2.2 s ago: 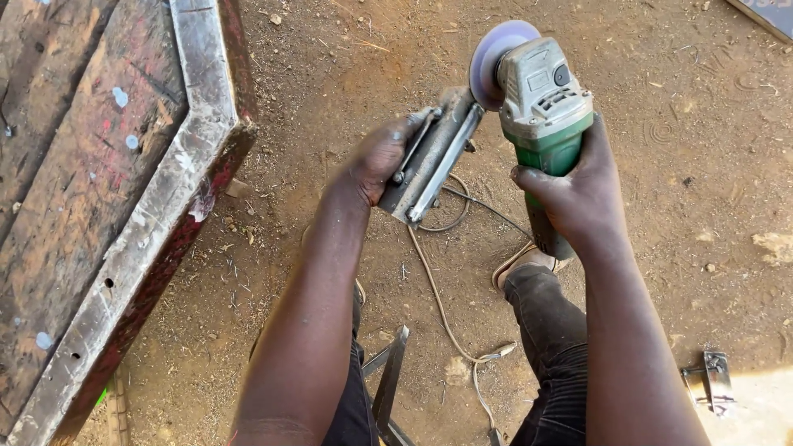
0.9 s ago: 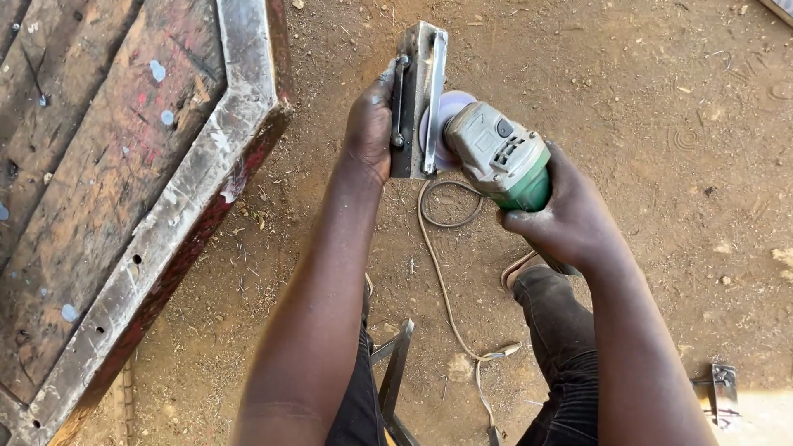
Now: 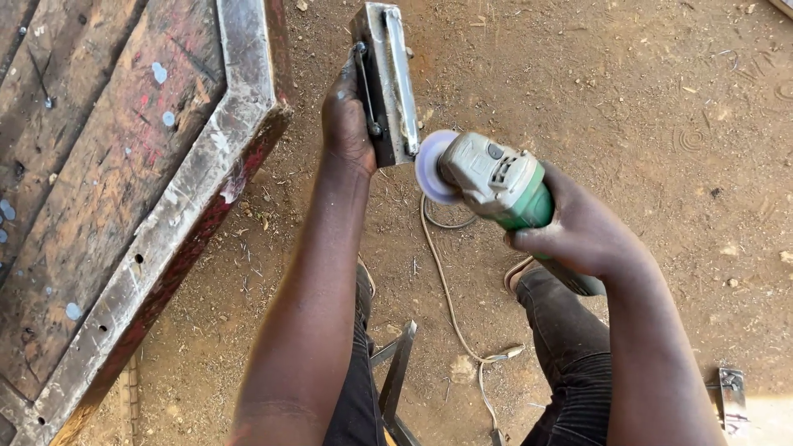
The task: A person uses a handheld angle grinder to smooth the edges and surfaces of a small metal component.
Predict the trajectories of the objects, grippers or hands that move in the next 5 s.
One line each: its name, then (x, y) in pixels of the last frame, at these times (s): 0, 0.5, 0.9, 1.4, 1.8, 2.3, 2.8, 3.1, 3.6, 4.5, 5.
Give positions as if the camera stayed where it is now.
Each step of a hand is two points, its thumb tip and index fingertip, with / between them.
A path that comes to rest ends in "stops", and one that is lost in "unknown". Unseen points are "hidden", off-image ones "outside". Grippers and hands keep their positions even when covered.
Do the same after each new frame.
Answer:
green angle grinder: (511, 196) (521, 168) (516, 169) (509, 189) (524, 184) (533, 177) (535, 172) (526, 176) (526, 175) (525, 182) (525, 183)
metal bracket with bolts: (387, 84) (401, 88) (404, 94) (381, 79) (370, 88) (388, 82) (421, 88) (421, 89) (429, 88) (436, 91) (440, 88)
left hand: (360, 64)/(389, 61) (376, 70)/(400, 64) (381, 66)/(413, 65) (360, 66)/(384, 62) (312, 51)/(349, 42) (326, 70)/(358, 63) (365, 52)/(402, 59) (370, 59)/(405, 59) (379, 64)/(415, 63) (402, 65)/(433, 74) (409, 68)/(429, 81)
right hand: (516, 239)/(504, 171) (512, 214)/(523, 138) (509, 216)/(517, 151) (510, 232)/(506, 172) (526, 221)/(519, 172) (522, 200)/(530, 170) (529, 189)/(529, 167) (526, 196)/(520, 164) (527, 202)/(519, 156) (523, 213)/(513, 161) (528, 221)/(510, 161)

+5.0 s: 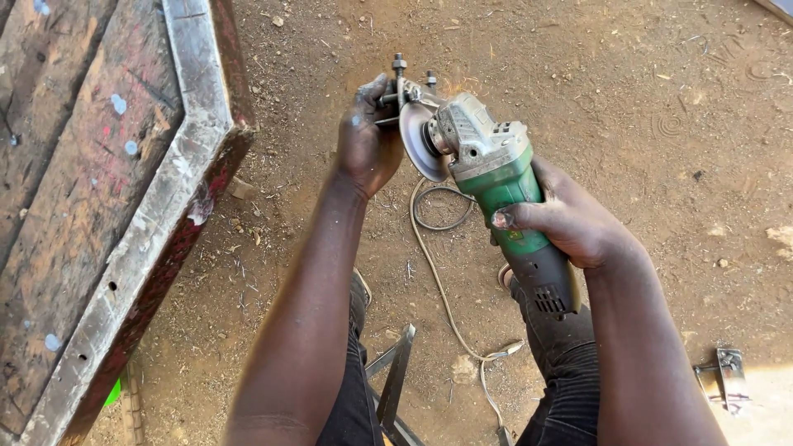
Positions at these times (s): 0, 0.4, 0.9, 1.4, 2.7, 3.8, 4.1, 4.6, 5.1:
green angle grinder: (501, 183) (508, 188) (538, 141) (552, 140) (537, 141) (549, 136) (546, 134) (515, 151) (507, 158)
metal bracket with bolts: (411, 97) (401, 86) (388, 125) (431, 136) (448, 142) (458, 141) (455, 138) (436, 107) (422, 93)
left hand: (380, 79)/(400, 90) (335, 59)/(402, 72) (375, 90)/(378, 102) (429, 150)/(434, 150) (446, 119)/(449, 145) (454, 113)/(459, 128) (446, 107)/(458, 136) (414, 82)/(430, 77) (385, 79)/(426, 61)
right hand: (505, 221)/(486, 163) (513, 226)/(492, 171) (528, 180)/(539, 133) (528, 166)/(558, 139) (510, 178)/(557, 139) (520, 168)/(567, 135) (516, 168)/(563, 135) (494, 186)/(533, 145) (494, 201)/(518, 148)

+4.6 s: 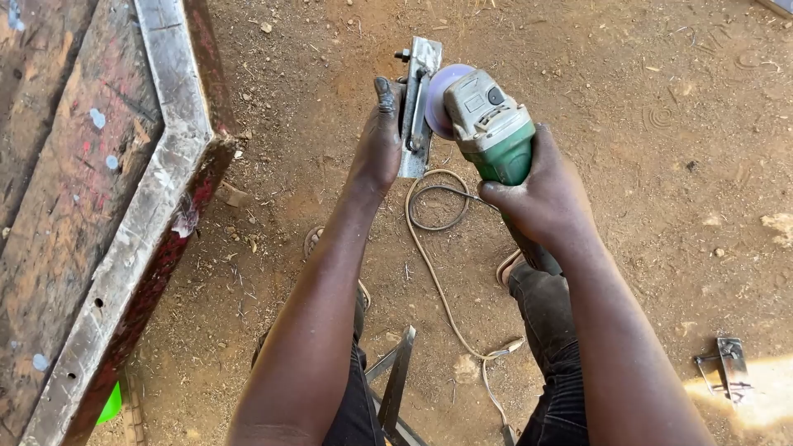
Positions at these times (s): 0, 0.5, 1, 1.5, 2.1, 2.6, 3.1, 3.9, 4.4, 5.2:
green angle grinder: (499, 149) (492, 155) (489, 162) (497, 171) (503, 175) (503, 180) (494, 185) (522, 141) (500, 149) (533, 139)
metal bracket with bolts: (419, 108) (404, 95) (391, 88) (386, 84) (398, 94) (397, 94) (396, 83) (428, 147) (400, 122) (445, 137)
left hand: (394, 83)/(412, 78) (364, 82)/(406, 62) (348, 82)/(374, 59) (337, 83)/(352, 62) (361, 82)/(378, 67) (361, 87)/(374, 67) (344, 82)/(367, 65) (384, 84)/(449, 124) (357, 79)/(405, 115) (443, 147)/(450, 123)
right hand: (480, 185)/(517, 141) (481, 200)/(502, 145) (483, 207)/(499, 154) (491, 212)/(497, 157) (502, 218)/(499, 155) (504, 221)/(502, 156) (500, 227)/(491, 164) (502, 180)/(528, 134) (487, 194)/(505, 134) (509, 174)/(537, 139)

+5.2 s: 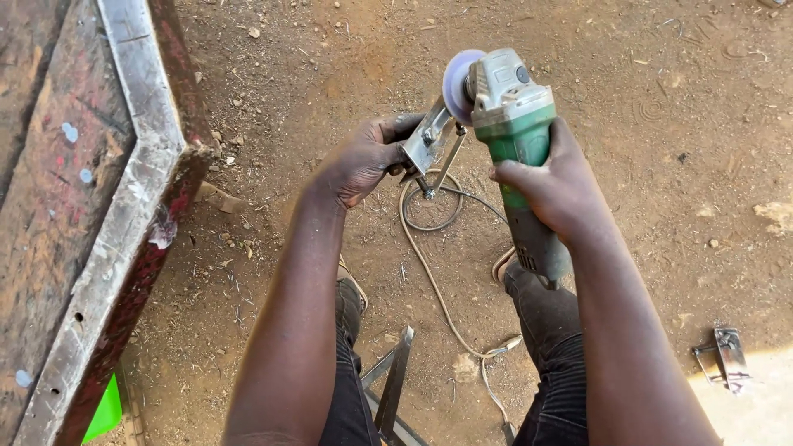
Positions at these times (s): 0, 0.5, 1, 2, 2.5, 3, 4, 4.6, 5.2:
green angle grinder: (517, 139) (497, 151) (499, 149) (498, 151) (507, 144) (504, 141) (515, 137) (557, 119) (567, 121)
metal bracket with bolts: (430, 140) (417, 147) (414, 143) (412, 138) (411, 132) (407, 131) (412, 129) (426, 101) (423, 117)
left hand: (428, 150)/(435, 126) (430, 147)/(436, 129) (421, 142)/(427, 120) (412, 129)/(415, 128) (411, 122)/(412, 123) (402, 122)/(410, 121) (397, 123)/(408, 120) (378, 95)/(393, 81) (426, 138)/(426, 110)
right hand: (494, 175)/(522, 139) (479, 188)/(497, 140) (483, 190)/(499, 142) (476, 188)/(506, 127) (480, 184)/(509, 133) (484, 185)/(509, 137) (488, 181)/(519, 126) (526, 145)/(560, 115) (524, 141)/(566, 115)

